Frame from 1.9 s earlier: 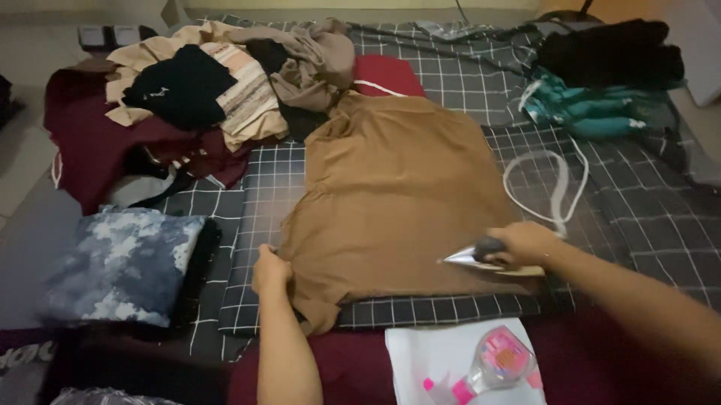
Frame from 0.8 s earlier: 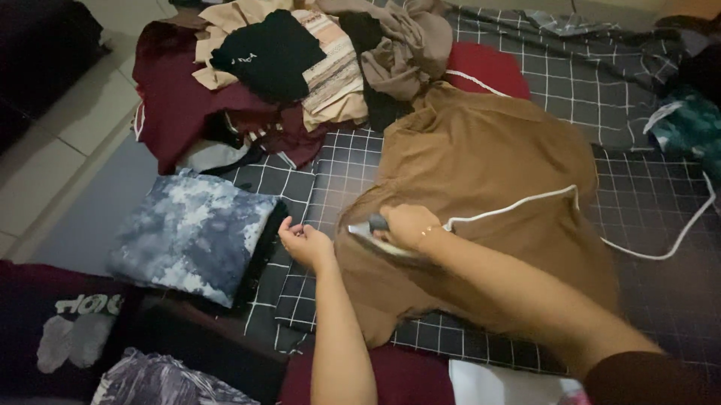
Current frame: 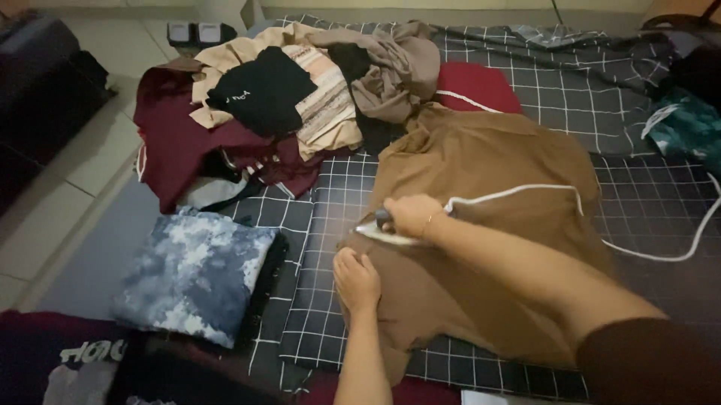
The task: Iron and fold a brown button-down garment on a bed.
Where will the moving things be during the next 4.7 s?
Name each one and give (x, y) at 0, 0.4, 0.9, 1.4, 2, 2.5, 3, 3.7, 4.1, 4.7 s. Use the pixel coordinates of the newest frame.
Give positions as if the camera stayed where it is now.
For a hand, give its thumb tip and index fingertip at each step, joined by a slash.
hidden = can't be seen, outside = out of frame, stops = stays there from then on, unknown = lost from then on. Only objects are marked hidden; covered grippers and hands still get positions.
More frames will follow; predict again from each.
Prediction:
brown button-down garment: (479, 231) (479, 231) (479, 231) (479, 231) (479, 231) (495, 283) (504, 298) (502, 278) (508, 294) (500, 289)
clothes iron with white cord: (394, 228) (396, 218) (483, 314) (557, 290) (719, 299) stops
clear and pink spray bottle: outside outside outside outside outside outside outside (537, 367) (715, 361) outside
left hand: (365, 255)/(353, 250) (383, 252)/(355, 241) (381, 256)/(357, 236) (378, 260)/(355, 237) (369, 291)/(328, 266) (362, 362)/(355, 344) (445, 301)/(431, 266) (358, 280)/(344, 271) (363, 280)/(354, 275) (357, 262)/(340, 251)
right hand: (386, 223)/(398, 209) (384, 211)/(395, 201) (476, 304)/(484, 289) (545, 279)/(558, 274) (640, 277)/(687, 256) (637, 376)/(630, 360) outside (515, 324)/(514, 311) (676, 304)/(685, 299) outside

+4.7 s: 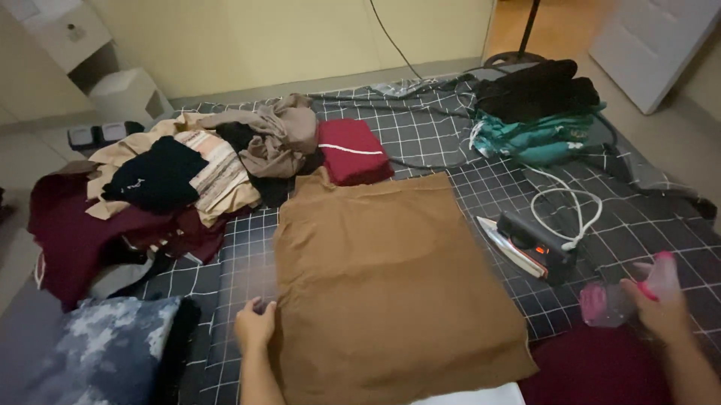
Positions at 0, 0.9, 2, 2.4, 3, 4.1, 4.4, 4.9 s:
brown button-down garment: (389, 287) (395, 288) (378, 275) (378, 275) (378, 275) (378, 275) (377, 278) (384, 268)
clothes iron with white cord: (526, 247) (523, 249) (302, 307) (329, 260) (343, 251) (325, 236) (311, 247) (305, 253)
clear and pink spray bottle: (629, 295) (604, 298) stops
left hand: (274, 301)/(258, 296) (280, 300)/(264, 302) (228, 303)/(214, 299) (284, 306)/(272, 307) (284, 301)/(265, 303) (292, 274)/(270, 263) (288, 303)/(275, 303) (291, 302)/(278, 303)
right hand: (619, 281)/(637, 270) (515, 234)/(534, 220) (279, 316)/(293, 297) (308, 259)/(319, 245) (325, 250)/(332, 239) (308, 232)/(321, 221) (295, 241)/(306, 230) (284, 243)/(286, 235)

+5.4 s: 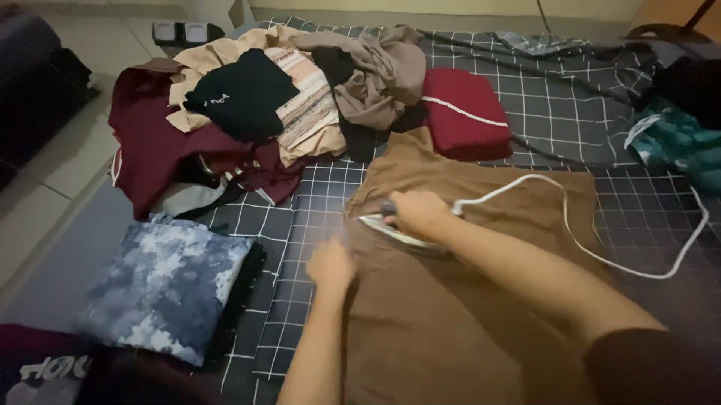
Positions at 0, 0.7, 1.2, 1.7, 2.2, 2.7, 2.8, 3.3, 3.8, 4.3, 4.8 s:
brown button-down garment: (473, 281) (473, 281) (473, 281) (473, 281) (469, 296) (468, 289) (466, 288) (458, 293) (470, 288) (462, 268) (462, 268)
clothes iron with white cord: (403, 227) (400, 190) (491, 234) (428, 291) (594, 333) (391, 307) (408, 307) (561, 335) (433, 311) (392, 285) (637, 309)
left hand: (347, 252)/(338, 242) (387, 227)/(359, 206) (376, 227)/(354, 205) (353, 328)/(320, 288) (339, 321)/(312, 291) (335, 324)/(315, 307) (332, 324)/(315, 313) (344, 305)/(322, 293) (329, 306)/(319, 302) (342, 285)/(335, 276) (392, 319)/(371, 276)
right hand: (383, 222)/(397, 206) (383, 178)/(399, 164) (475, 220)/(486, 209) (420, 276)/(433, 267) (577, 315)/(593, 302) (371, 304)/(385, 283) (387, 305)/(401, 285) (553, 332)/(557, 310) (410, 305)/(424, 291) (380, 280)/(391, 268) (621, 283)/(651, 284)

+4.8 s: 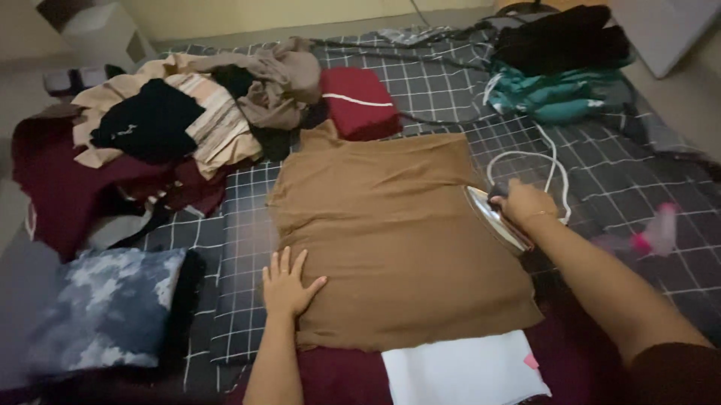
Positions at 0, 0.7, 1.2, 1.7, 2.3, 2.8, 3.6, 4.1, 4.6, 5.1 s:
clothes iron with white cord: (501, 216) (457, 170) (407, 182) (410, 189) (467, 172) (391, 177) (330, 165) (470, 203) (545, 203) (545, 203)
left hand: (328, 279)/(304, 250) (367, 246)/(340, 218) (351, 237)/(330, 226) (357, 203)/(336, 196) (340, 209)/(316, 196) (333, 217)/(303, 200) (319, 212)/(299, 205) (317, 236)/(296, 216) (321, 367)/(324, 347) (319, 358)/(314, 357)
right hand: (486, 200)/(507, 196) (443, 151)/(458, 147) (395, 173)/(405, 165) (397, 178)/(401, 173) (457, 153)/(472, 150) (382, 168)/(394, 160) (311, 162)/(320, 152) (469, 187)/(477, 184) (511, 342)/(484, 292) (510, 310)/(516, 302)

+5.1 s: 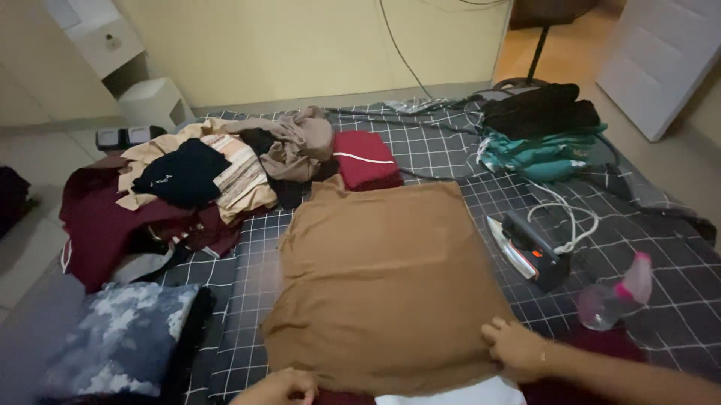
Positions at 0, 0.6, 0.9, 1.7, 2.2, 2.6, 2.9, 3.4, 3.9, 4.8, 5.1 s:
brown button-down garment: (383, 287) (378, 285) (385, 263) (379, 254) (383, 260) (383, 272) (385, 274) (393, 268) (400, 273) (393, 275) (402, 286)
left hand: outside (309, 381)/(312, 373) (287, 290)/(289, 287) (268, 305)/(264, 294) (275, 334)/(270, 330) (355, 319)/(338, 302) (323, 323)/(288, 287) (299, 280)/(282, 267) (308, 275)/(326, 279) (293, 285)/(274, 273) (300, 241)/(280, 237)
right hand: (501, 364)/(506, 356) (505, 321)/(498, 317) (492, 258)/(481, 255) (462, 312)/(469, 286) (495, 295)/(488, 293) (408, 300)/(415, 274) (435, 268)/(453, 243) (334, 289)/(323, 280) (337, 246)/(344, 239) (401, 280)/(396, 253) (445, 214)/(437, 198)

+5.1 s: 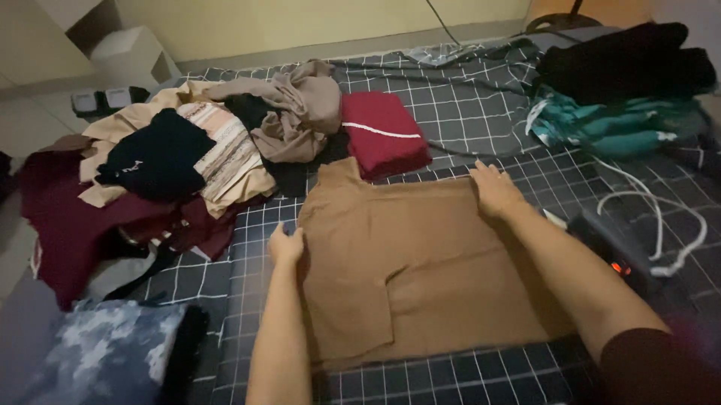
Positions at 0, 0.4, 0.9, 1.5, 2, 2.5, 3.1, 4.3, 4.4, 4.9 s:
brown button-down garment: (422, 270) (426, 279) (415, 297) (414, 301) (423, 307) (417, 309) (394, 319) (355, 312) (357, 311) (431, 303)
clothes iron with white cord: (608, 253) (608, 253) (608, 253) (608, 253) (608, 253) (608, 253) (608, 253) (608, 253) (608, 253) (578, 256)
left hand: (303, 228)/(279, 223) (297, 205)/(298, 204) (285, 319)/(280, 318) (298, 297)/(295, 299) (315, 300)/(300, 285) (384, 310)/(362, 266) (383, 316)/(362, 273) (302, 310)/(280, 290) (306, 311)/(287, 286) (385, 312)/(374, 284)
right hand: (480, 192)/(470, 171) (498, 181)/(489, 177) (547, 284)/(546, 279) (371, 280)/(382, 259) (402, 290)/(415, 261) (517, 283)/(529, 271) (485, 263)/(489, 257) (397, 295)/(424, 272) (400, 290)/(418, 268) (560, 253)/(587, 221)

